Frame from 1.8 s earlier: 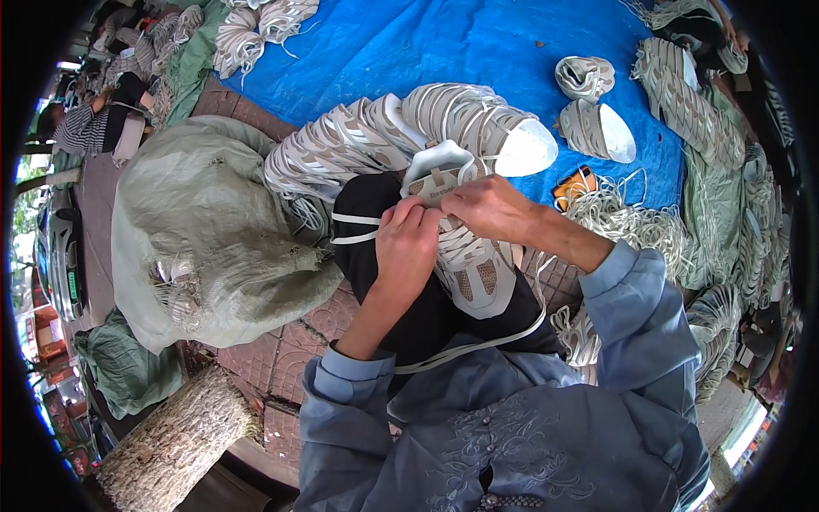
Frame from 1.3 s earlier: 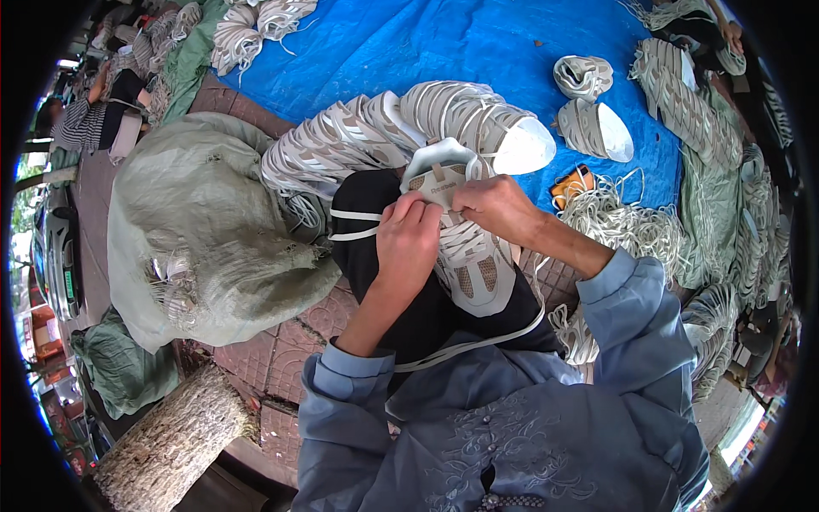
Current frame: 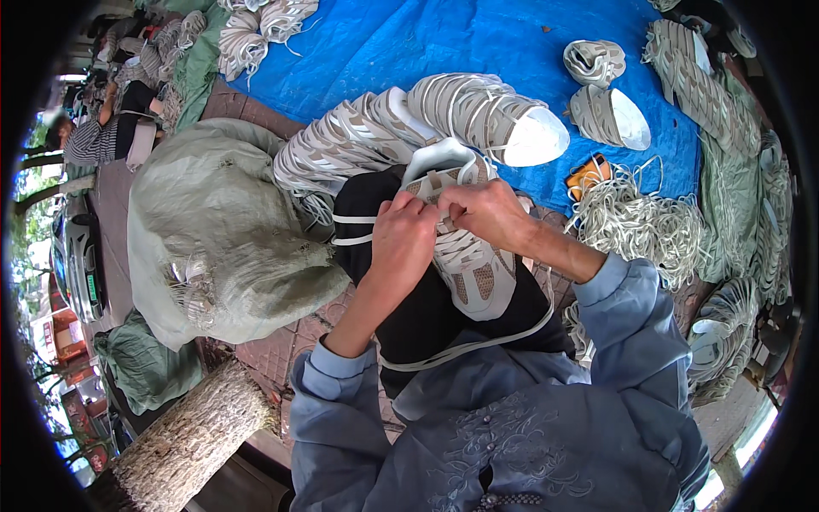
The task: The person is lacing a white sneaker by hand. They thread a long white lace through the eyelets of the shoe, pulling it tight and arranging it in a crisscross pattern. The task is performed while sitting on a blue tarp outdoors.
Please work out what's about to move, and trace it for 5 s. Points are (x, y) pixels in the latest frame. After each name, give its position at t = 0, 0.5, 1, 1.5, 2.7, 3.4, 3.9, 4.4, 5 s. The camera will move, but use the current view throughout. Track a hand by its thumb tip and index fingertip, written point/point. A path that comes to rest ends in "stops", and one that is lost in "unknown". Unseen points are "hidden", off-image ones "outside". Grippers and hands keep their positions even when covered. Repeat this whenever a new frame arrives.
long white shoelace: (445, 223) (448, 222) (462, 230) (454, 224) (454, 228) (457, 222) stops
left hand: (430, 224)/(430, 221) (433, 226)/(436, 218) (452, 227)/(456, 216) (460, 250)/(461, 229) (437, 225)/(436, 214) (444, 237)/(437, 232) (450, 229)/(453, 223) (441, 224)/(438, 227) (407, 226)/(410, 225)
right hand: (455, 216)/(454, 210) (458, 219)/(452, 207) (464, 222)/(464, 213) (476, 227)/(474, 217) (454, 207)/(450, 198) (482, 192)/(460, 175) (480, 194)/(462, 182) (479, 194)/(463, 181) (485, 190)/(488, 184)

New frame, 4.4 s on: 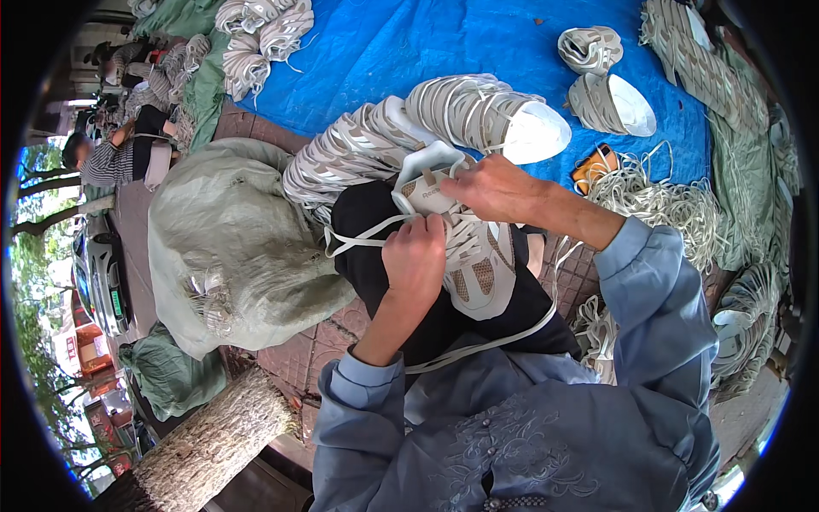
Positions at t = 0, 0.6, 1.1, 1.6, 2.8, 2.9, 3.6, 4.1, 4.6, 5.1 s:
left hand: (435, 227)/(431, 230) (402, 232)/(404, 230) (179, 299)/(179, 302) (195, 326)/(194, 321) (451, 222)/(450, 206) (450, 218)/(449, 204) (396, 235)/(396, 231) (373, 246)/(364, 224) (369, 250)/(361, 242) (380, 209)/(375, 204)
right hand: (471, 196)/(453, 184) (475, 191)/(477, 185) (547, 120)/(546, 113) (610, 72)/(604, 68) (465, 226)/(470, 219) (464, 223)/(472, 220) (473, 218)/(483, 219) (485, 197)/(474, 187) (480, 193)/(483, 192) (542, 156)/(544, 154)

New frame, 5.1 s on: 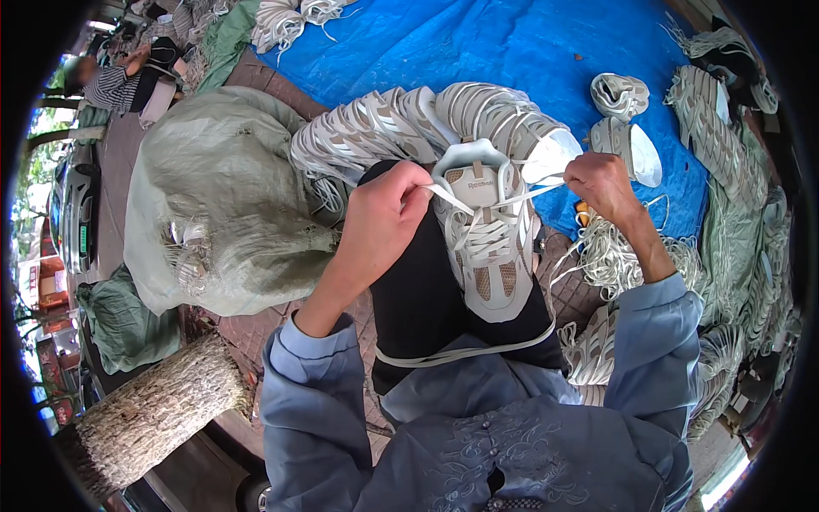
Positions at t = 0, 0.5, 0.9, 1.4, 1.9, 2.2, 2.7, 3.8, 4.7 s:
left hand: (423, 189)/(420, 183) (395, 172)/(396, 174) (383, 181)/(385, 184) (419, 197)/(419, 177) (467, 218)/(461, 223) (465, 213)/(462, 221) (466, 217)/(460, 213) (454, 215)/(452, 221) (458, 226)/(456, 219)
right hand: (574, 180)/(576, 179) (596, 169)/(599, 169) (635, 154)/(635, 153) (646, 150)/(648, 150) (640, 154)/(640, 154) (645, 143)/(645, 140) (642, 139)/(643, 138) (617, 147)/(618, 148) (482, 220)/(488, 215)

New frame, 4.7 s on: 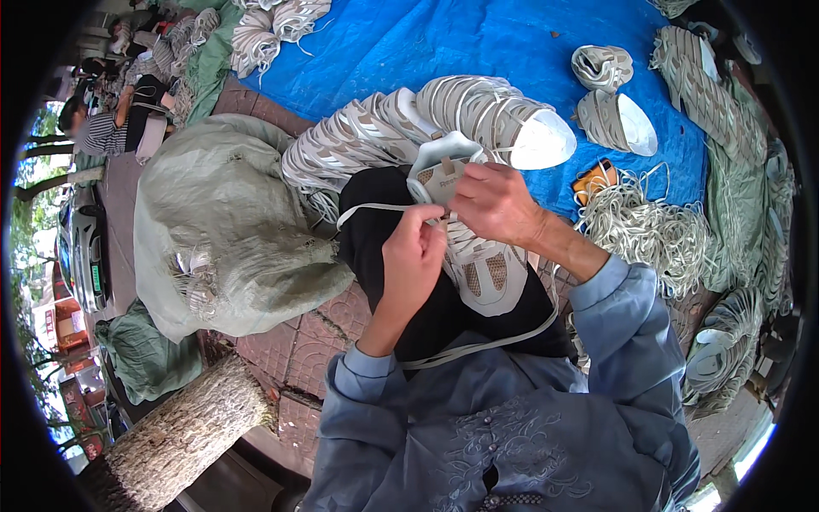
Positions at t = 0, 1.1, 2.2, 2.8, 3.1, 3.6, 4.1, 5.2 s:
long white shoelace: (452, 220) (460, 213) (464, 211) (465, 210) (476, 203) (477, 201) (464, 207) (463, 207)
left hand: (442, 225)/(439, 218) (437, 228)/(433, 232) (438, 215)/(446, 199) (441, 213)/(445, 196) (454, 210)/(466, 193) (459, 207)/(465, 193) (421, 216)/(426, 197) (318, 247)/(318, 235)
right hand: (467, 215)/(470, 209) (495, 193)/(496, 190) (494, 199)/(490, 191) (488, 193)/(498, 194) (519, 154)/(523, 164) (530, 124)/(526, 118) (533, 114)/(531, 108) (555, 135)/(557, 134)

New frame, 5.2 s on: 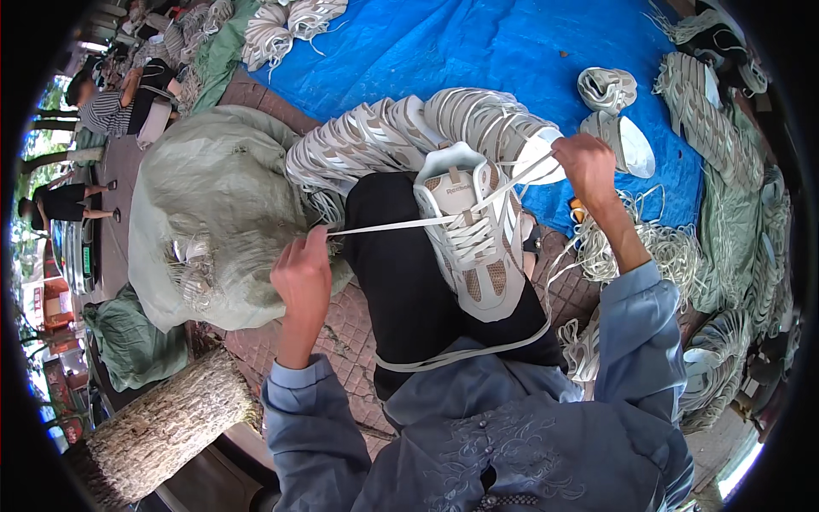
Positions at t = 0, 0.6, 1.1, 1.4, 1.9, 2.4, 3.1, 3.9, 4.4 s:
long white shoelace: (466, 218) (463, 218) (471, 221) (462, 223) (447, 234) (455, 244) (473, 221) (481, 223) (473, 217)
left hand: (321, 248)/(322, 235) (165, 270)/(167, 263) (191, 263)/(194, 255) (371, 214)/(373, 209) (426, 231)/(430, 226) (432, 239)/(432, 224) (458, 190)/(453, 192) (472, 211)/(476, 219) (418, 190)/(420, 183)
right hand: (557, 153)/(559, 153) (696, 120)/(688, 111) (722, 149)/(719, 143) (500, 183)/(499, 182) (454, 228)/(454, 228) (466, 235)/(461, 232) (494, 218)/(496, 213) (498, 224)/(500, 219) (486, 220)/(488, 209)

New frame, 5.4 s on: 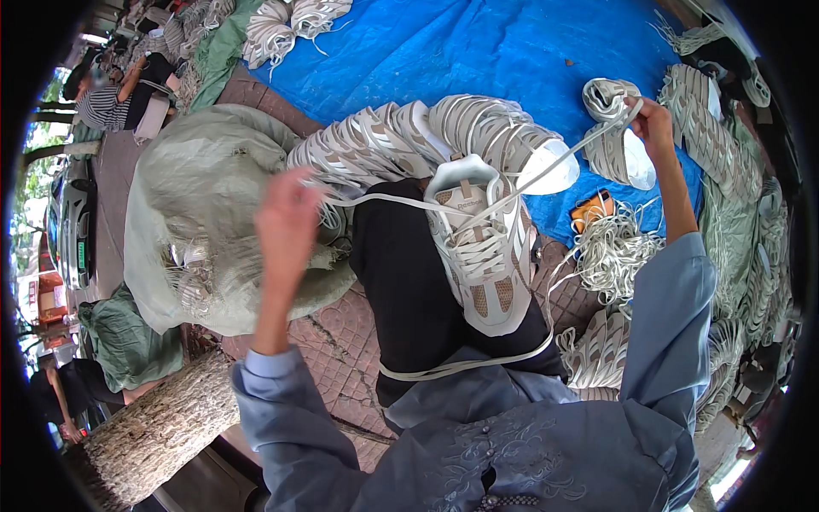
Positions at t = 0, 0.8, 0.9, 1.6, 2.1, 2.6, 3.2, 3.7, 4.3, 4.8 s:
long white shoelace: (471, 221) (469, 221) (466, 222) (469, 223) (456, 230) (469, 229) (485, 230) (480, 230) stops
left hand: (315, 194)/(306, 181) (439, 213)/(439, 206) (429, 212)/(431, 206) (353, 214)/(359, 209) (421, 231)/(423, 222) (461, 246)/(462, 241) (475, 229)/(473, 230) (472, 232)/(470, 228) (472, 230)/(471, 236) (468, 232)/(473, 224)
right hand: (631, 97)/(627, 104) (652, 73)/(661, 81) (667, 67)/(670, 74) (657, 106)/(657, 102) (484, 239)/(485, 231) (501, 236)/(495, 229) (494, 229)/(495, 223) (492, 234)/(499, 225) (485, 230)/(488, 223) (493, 234)/(500, 230)

